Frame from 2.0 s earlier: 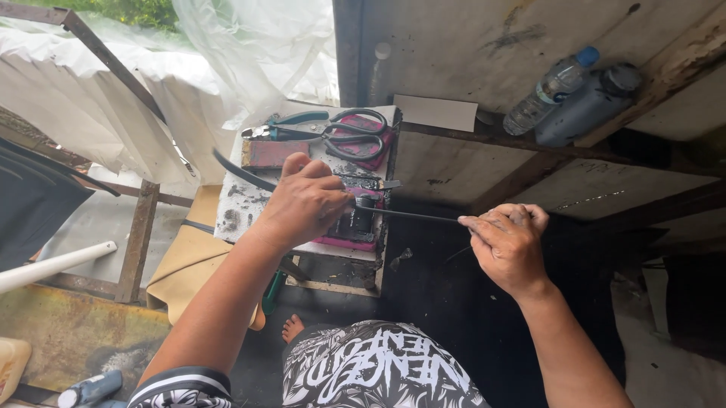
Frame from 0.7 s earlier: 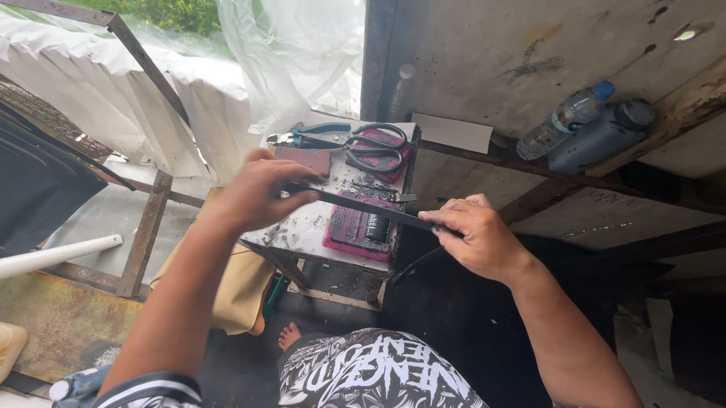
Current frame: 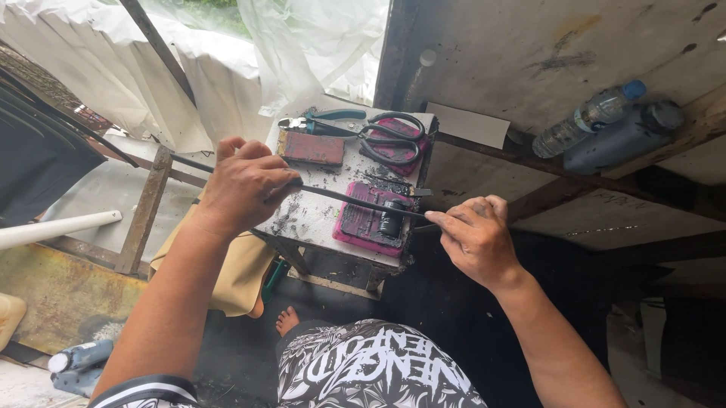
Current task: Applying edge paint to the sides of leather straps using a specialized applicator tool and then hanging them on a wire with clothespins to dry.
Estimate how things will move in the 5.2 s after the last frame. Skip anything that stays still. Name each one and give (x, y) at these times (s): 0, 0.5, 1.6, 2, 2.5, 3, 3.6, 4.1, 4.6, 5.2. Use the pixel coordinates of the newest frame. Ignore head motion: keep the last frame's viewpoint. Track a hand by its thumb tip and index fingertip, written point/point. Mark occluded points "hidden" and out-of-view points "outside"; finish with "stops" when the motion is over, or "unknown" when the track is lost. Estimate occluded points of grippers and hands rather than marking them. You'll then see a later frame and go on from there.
black leather strap: (374, 206) (440, 226) (472, 234) (409, 211) (352, 195) (340, 197) (397, 212) (445, 229) (485, 245) (533, 267)
left hand: (299, 185)/(294, 183) (352, 201)/(348, 202) (396, 196)/(392, 191) (299, 175)/(300, 158) (219, 162)/(205, 157) (204, 158)/(200, 162) (265, 173)/(262, 170) (315, 185)/(308, 186) (360, 196)/(343, 206) (407, 220)/(394, 218)
right hand: (445, 224)/(430, 220) (502, 246)/(488, 244) (516, 246)/(498, 235) (472, 232)/(457, 223) (431, 218)/(418, 209) (423, 217)/(406, 213) (472, 236)/(459, 234) (520, 257)/(506, 254) (555, 270)/(541, 266) (597, 298)/(592, 287)

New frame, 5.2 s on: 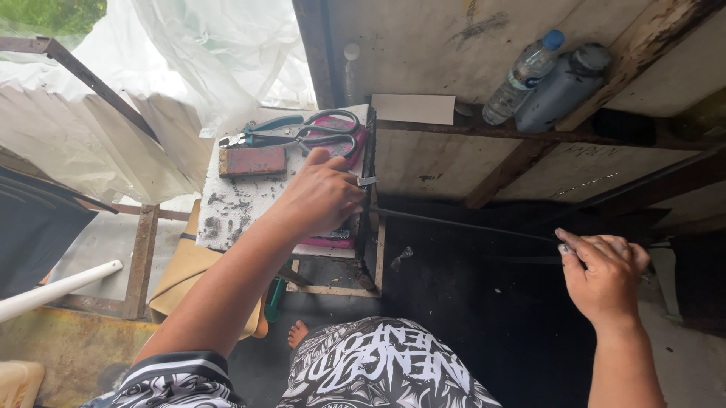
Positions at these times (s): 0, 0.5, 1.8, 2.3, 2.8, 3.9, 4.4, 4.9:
black leather strap: (493, 230) (571, 220) (596, 200) (459, 214) (344, 201) (307, 205) (379, 214) (436, 226)
left hand: (361, 209)/(348, 209) (423, 232)/(407, 235) (431, 248)/(430, 255) (309, 196)/(309, 195) (184, 176)/(182, 179) (160, 188)/(167, 199) (238, 196)/(242, 198) (294, 199)/(304, 199)
right hand: (567, 249)/(559, 238) (678, 289)/(665, 276) (685, 277)/(681, 253) (552, 249)/(545, 237) (421, 216)/(410, 212) (393, 210)/(378, 208) (459, 226)/(449, 228) (511, 240)/(499, 238)

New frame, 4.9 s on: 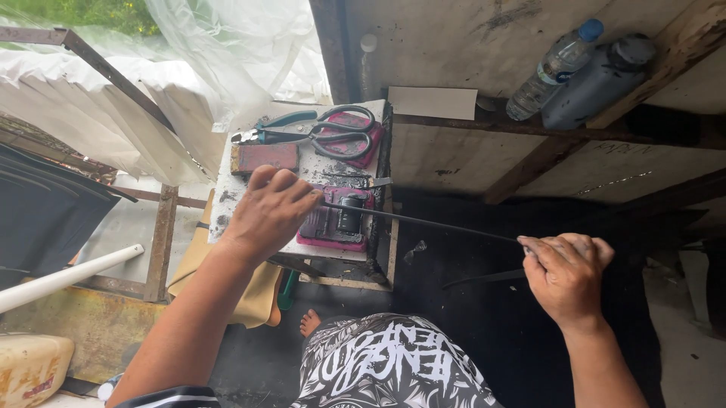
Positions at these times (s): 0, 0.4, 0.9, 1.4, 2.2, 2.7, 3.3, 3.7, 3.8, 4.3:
black leather strap: (454, 228) (504, 237) (591, 241) (620, 299) (684, 253) outside outside outside outside outside
left hand: (306, 196)/(317, 196) (361, 208)/(357, 207) (445, 252)/(443, 244) (491, 290)/(491, 295) (562, 290)/(560, 296) (680, 305)/(628, 295) outside outside outside outside
right hand: (534, 244)/(521, 242) (585, 254)/(574, 253) (690, 307)/(684, 292) outside outside outside/(703, 331) outside outside outside outside

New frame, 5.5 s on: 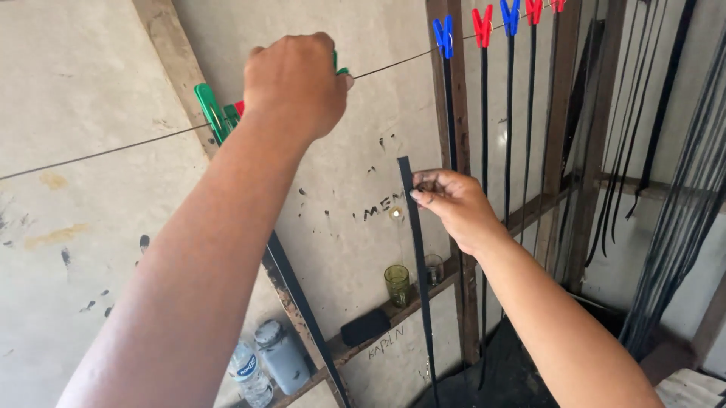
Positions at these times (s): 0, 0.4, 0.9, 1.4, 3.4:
black leather strap: (423, 283) (401, 241) (402, 221) (406, 223) (412, 203)
green clothespin: (338, 67) (371, 60) (378, 63) (385, 62) (401, 52)
left hand: (346, 79)/(320, 75) (373, 51)/(353, 67) (378, 50)/(361, 60) (385, 51)/(365, 56) (192, 39)/(151, 43)
right hand: (415, 196)/(412, 184) (388, 140)/(385, 132) (384, 121)/(382, 111) (387, 116)/(385, 104) (451, 296)/(461, 260)

